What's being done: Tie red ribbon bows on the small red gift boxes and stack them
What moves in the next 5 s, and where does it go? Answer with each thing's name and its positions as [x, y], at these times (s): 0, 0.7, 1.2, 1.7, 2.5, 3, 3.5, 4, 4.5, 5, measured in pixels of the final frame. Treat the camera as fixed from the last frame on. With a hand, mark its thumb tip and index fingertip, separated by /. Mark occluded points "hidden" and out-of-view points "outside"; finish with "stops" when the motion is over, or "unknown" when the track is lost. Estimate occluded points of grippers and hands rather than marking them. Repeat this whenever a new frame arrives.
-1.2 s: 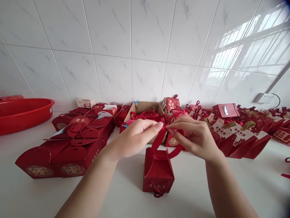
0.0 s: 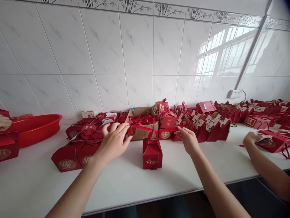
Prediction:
red satin ribbon: [152, 131] [154, 143] stops
left hand: [130, 135]/[132, 128] [127, 146]/[124, 149] [143, 135]/[142, 137] [144, 141]/[140, 147] [148, 145]/[146, 147] [149, 146]/[150, 146] [149, 147]/[150, 147] [149, 147]/[148, 147] [146, 145]/[137, 149] [145, 141]/[136, 148]
right hand: [178, 127]/[177, 129] [188, 142]/[189, 139] [161, 133]/[162, 137] [163, 138]/[165, 150] [162, 144]/[166, 151] [161, 145]/[165, 151] [163, 146]/[168, 148] [164, 145]/[169, 148] [166, 146]/[169, 150] [168, 141]/[165, 144]

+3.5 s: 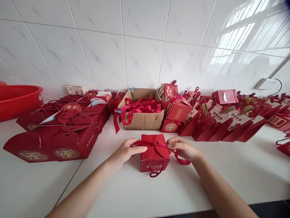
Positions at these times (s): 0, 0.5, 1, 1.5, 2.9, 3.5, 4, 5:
small red gift box: [155, 154] [154, 155] [155, 155] [154, 155] [155, 156] [155, 157] [155, 159] [152, 162]
red satin ribbon: [155, 144] [154, 145] [155, 144] [154, 143] [163, 143] [158, 138] [151, 139] [156, 139]
left hand: [148, 148]/[149, 147] [147, 148]/[147, 146] [143, 144]/[130, 148] [142, 138]/[128, 146] [162, 127]/[159, 132] [149, 132]/[142, 134] [151, 143]/[144, 153] [157, 144]/[156, 135]
right hand: [168, 147]/[175, 151] [170, 146]/[176, 151] [172, 148]/[175, 153] [179, 143]/[172, 146] [168, 145]/[164, 142] [161, 136]/[161, 141] [156, 141]/[153, 142] [156, 142]/[157, 146]

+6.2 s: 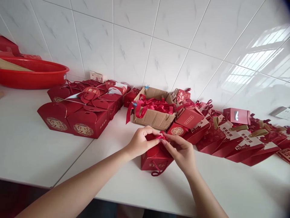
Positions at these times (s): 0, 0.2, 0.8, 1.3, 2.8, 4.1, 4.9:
small red gift box: [155, 157] [155, 158] [156, 157] [154, 156] [152, 165] [153, 163] [156, 163]
red satin ribbon: [161, 137] [161, 138] [163, 138] [162, 140] [162, 152] [160, 147] [162, 149]
left hand: [162, 139]/[161, 138] [162, 139]/[162, 139] [161, 137]/[159, 132] [158, 140]/[158, 140] [156, 139]/[155, 142] [161, 140]/[154, 147] [162, 144]/[148, 145]
right hand: [163, 142]/[162, 137] [163, 143]/[161, 139] [162, 141]/[159, 148] [169, 137]/[163, 142] [169, 148]/[155, 153] [167, 147]/[166, 143] [169, 140]/[173, 139]

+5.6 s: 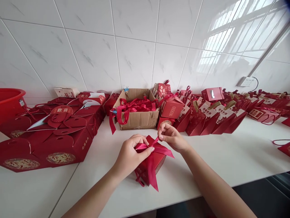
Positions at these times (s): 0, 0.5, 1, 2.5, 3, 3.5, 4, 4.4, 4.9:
small red gift box: [150, 163] [148, 164] [146, 163] [146, 163] [145, 162] [143, 166] [147, 123] [195, 76] [178, 89]
red satin ribbon: [152, 148] [149, 148] [148, 149] [145, 148] [142, 150] [141, 155] [154, 112] [211, 64] [185, 78]
left hand: [152, 147]/[146, 149] [151, 143]/[149, 145] [150, 144]/[145, 148] [144, 138]/[137, 148] [128, 124]/[133, 138] [133, 126]/[135, 138] [127, 125]/[130, 132] [126, 124]/[133, 131] [128, 124]/[132, 130]
right hand: [159, 137]/[163, 133] [157, 134]/[157, 135] [155, 139]/[163, 148] [156, 135]/[160, 146] [154, 151]/[147, 137] [166, 184]/[143, 137] [152, 143]/[157, 113] [186, 82]/[204, 79] [175, 91]/[195, 83]

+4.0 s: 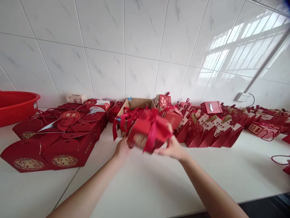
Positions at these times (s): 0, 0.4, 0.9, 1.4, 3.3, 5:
small red gift box: [149, 131] [192, 90] [178, 101] stops
red satin ribbon: [155, 122] [205, 83] [184, 92] stops
small red gift box: [70, 151] [70, 151] [70, 151] [70, 151] [144, 157] [145, 146]
red satin ribbon: hidden hidden hidden hidden [126, 122] [172, 120]
left hand: [130, 132]/[132, 138] [129, 131]/[134, 138] [131, 130]/[134, 137] [149, 156]/[147, 156] [129, 128]/[124, 131] [135, 131]/[126, 141]
right hand: [153, 150]/[158, 122] [184, 96]/[200, 94] [175, 103]/[194, 96] [183, 107]/[184, 97] [153, 135]/[152, 140] [232, 103]/[235, 101]

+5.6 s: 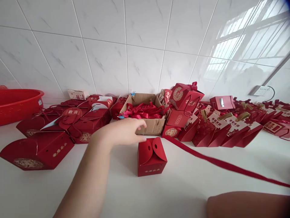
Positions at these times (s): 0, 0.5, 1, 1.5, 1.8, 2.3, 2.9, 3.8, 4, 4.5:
red satin ribbon: [201, 139] [219, 157] [188, 147] [183, 149] [181, 150] [178, 149] [170, 154] [169, 150] [167, 147] [190, 124]
left hand: [146, 137]/[146, 128] [154, 148]/[158, 136] [152, 149]/[153, 140] [153, 147]/[147, 147] [156, 145]/[147, 147] [157, 143]/[149, 148] [157, 144]/[151, 146] [161, 116]/[157, 126] [158, 114]/[155, 124] [160, 155]/[148, 143]

